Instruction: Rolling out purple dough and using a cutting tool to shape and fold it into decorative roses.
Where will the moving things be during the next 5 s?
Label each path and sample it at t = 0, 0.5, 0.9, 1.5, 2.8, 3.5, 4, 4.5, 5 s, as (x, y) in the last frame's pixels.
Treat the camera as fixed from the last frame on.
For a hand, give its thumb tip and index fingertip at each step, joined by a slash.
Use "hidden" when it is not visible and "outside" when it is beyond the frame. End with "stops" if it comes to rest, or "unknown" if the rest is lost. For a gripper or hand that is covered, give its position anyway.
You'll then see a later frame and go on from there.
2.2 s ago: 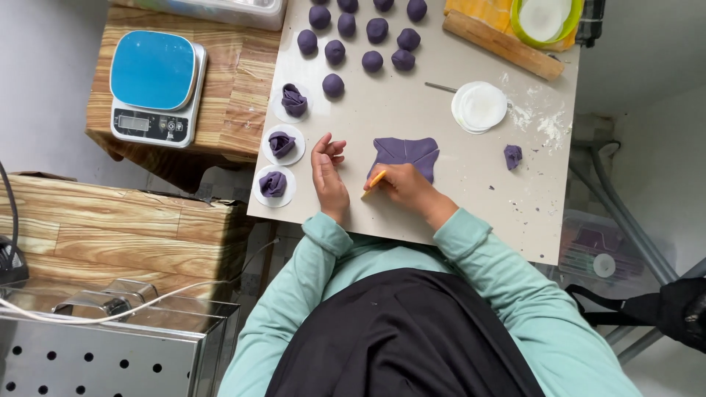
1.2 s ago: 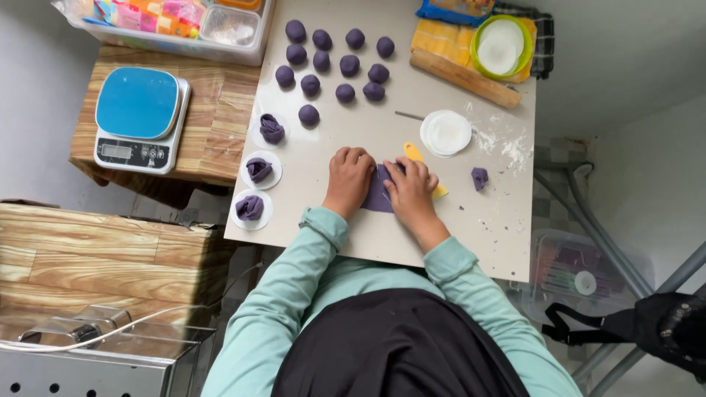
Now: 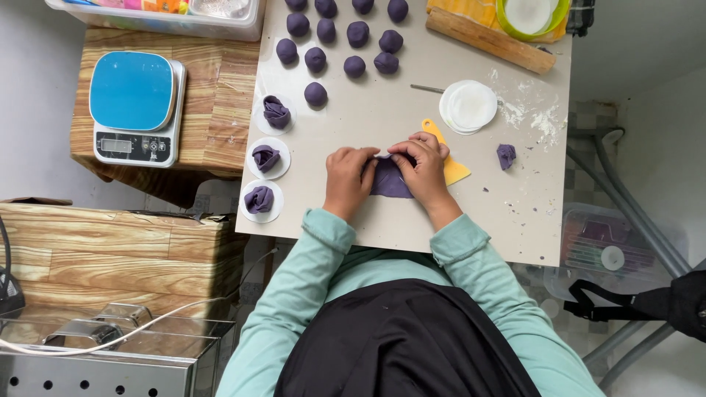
left hand: (374, 161)/(377, 154) (379, 176)/(384, 161) (383, 177)/(385, 158) (382, 176)/(382, 159) (385, 174)/(380, 174) (385, 176)/(378, 167) (385, 159)/(389, 159) (389, 161)/(388, 163) (389, 153)/(394, 147)
right hand: (392, 154)/(390, 152) (384, 163)/(383, 156) (386, 160)/(385, 158) (385, 161)/(382, 158) (389, 162)/(391, 153) (411, 149)/(408, 143) (417, 146)/(416, 141) (409, 144)/(413, 149) (390, 158)/(394, 151)

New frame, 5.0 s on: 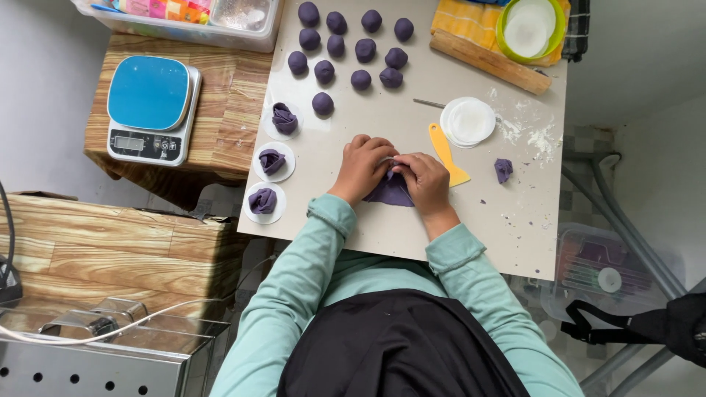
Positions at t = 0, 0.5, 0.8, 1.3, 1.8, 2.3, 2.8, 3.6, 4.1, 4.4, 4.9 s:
left hand: (391, 161)/(395, 156) (388, 164)/(389, 165) (386, 167)/(392, 165) (385, 171)/(391, 166) (392, 169)/(388, 171) (393, 168)/(385, 172) (392, 168)/(390, 170) (384, 180)/(383, 179) (372, 179)/(374, 176) (369, 182)/(374, 180) (380, 189)/(381, 186)
right hand: (391, 166)/(395, 159) (401, 176)/(399, 173) (403, 180)/(402, 172) (409, 184)/(408, 175) (405, 176)/(410, 177) (405, 175)/(413, 180) (400, 183)/(414, 175) (410, 180)/(418, 185) (388, 203)/(396, 203) (388, 203)/(394, 200) (392, 201)/(401, 189)

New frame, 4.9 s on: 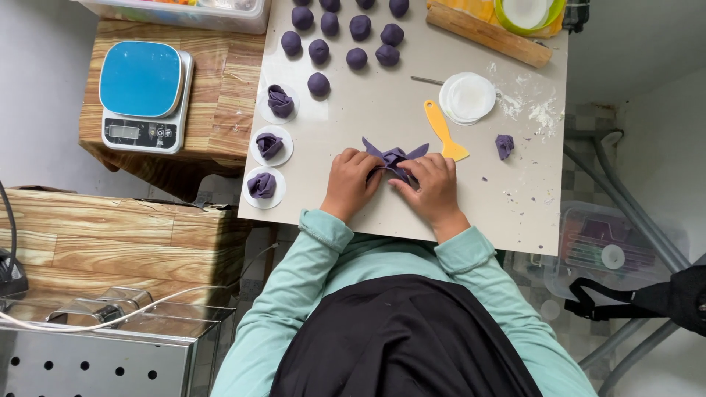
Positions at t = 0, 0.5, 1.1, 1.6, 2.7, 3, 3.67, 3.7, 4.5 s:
left hand: (380, 169)/(380, 166) (379, 161)/(379, 160) (379, 160)/(379, 160) (379, 164)/(379, 163) (368, 159)/(363, 144) (369, 152)/(364, 140) (376, 142)/(367, 127) (375, 142)/(366, 126) (368, 157)/(367, 157)
right hand: (392, 180)/(401, 168) (404, 163)/(410, 164) (409, 157)/(407, 163) (412, 164)/(408, 158) (420, 159)/(427, 146) (419, 157)/(425, 146) (388, 146)/(380, 126) (384, 146)/(374, 127) (374, 148)/(368, 138)

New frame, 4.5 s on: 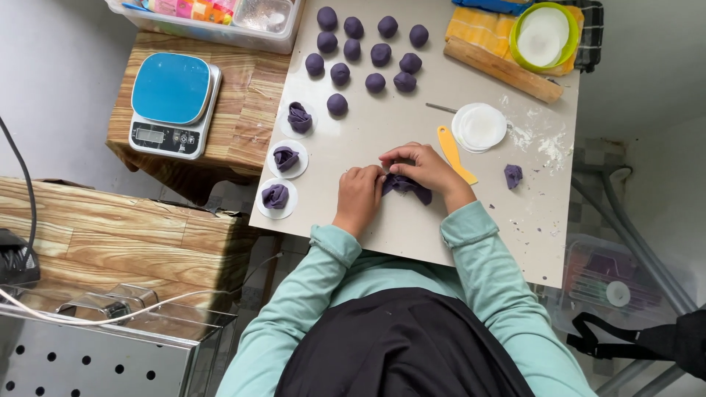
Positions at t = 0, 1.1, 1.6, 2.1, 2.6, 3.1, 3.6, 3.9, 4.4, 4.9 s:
left hand: (381, 178)/(380, 177) (395, 197)/(394, 183) (399, 197)/(393, 180) (399, 193)/(385, 172) (398, 199)/(390, 162) (399, 198)/(395, 159) (396, 195)/(396, 154) (397, 197)/(399, 146) (396, 195)/(396, 150) (397, 194)/(394, 148)
right hand: (388, 170)/(384, 160) (402, 163)/(399, 165) (412, 164)/(408, 155) (414, 163)/(410, 158) (437, 167)/(436, 161) (441, 174)/(440, 168) (439, 172)/(442, 172) (422, 171)/(423, 169) (403, 168)/(408, 169) (404, 161)/(406, 162)

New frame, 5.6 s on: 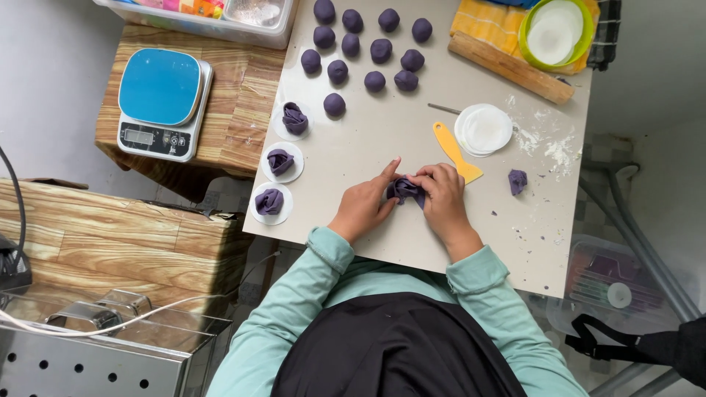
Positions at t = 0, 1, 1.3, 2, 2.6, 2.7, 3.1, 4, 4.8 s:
left hand: (393, 201)/(396, 158) (396, 205)/(396, 161) (397, 203)/(396, 160) (398, 190)/(393, 163) (420, 178)/(421, 171) (419, 177)/(418, 171) (418, 172)/(417, 168) (405, 169)/(406, 169) (394, 178)/(393, 178)
right hand: (421, 181)/(410, 181) (440, 182)/(444, 166) (437, 179)/(439, 179) (426, 184)/(436, 168) (428, 173)/(448, 160) (428, 173)/(444, 164) (415, 195)/(423, 193) (414, 199)/(420, 191) (406, 200)/(416, 184)

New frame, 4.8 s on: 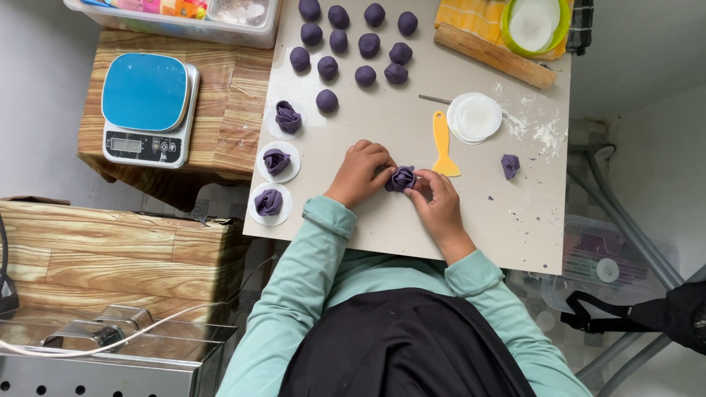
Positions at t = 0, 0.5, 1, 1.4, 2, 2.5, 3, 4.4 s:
left hand: (393, 169)/(392, 169) (394, 192)/(393, 174) (400, 189)/(394, 172) (390, 193)/(388, 161) (390, 192)/(392, 164) (399, 193)/(398, 169) (398, 193)/(400, 169) (414, 190)/(399, 162)
right hand: (406, 189)/(415, 173) (408, 193)/(412, 177) (410, 192)/(409, 180) (417, 192)/(418, 180) (414, 191)/(413, 179) (410, 190)/(409, 180) (415, 191)/(414, 179) (454, 156)/(458, 148)

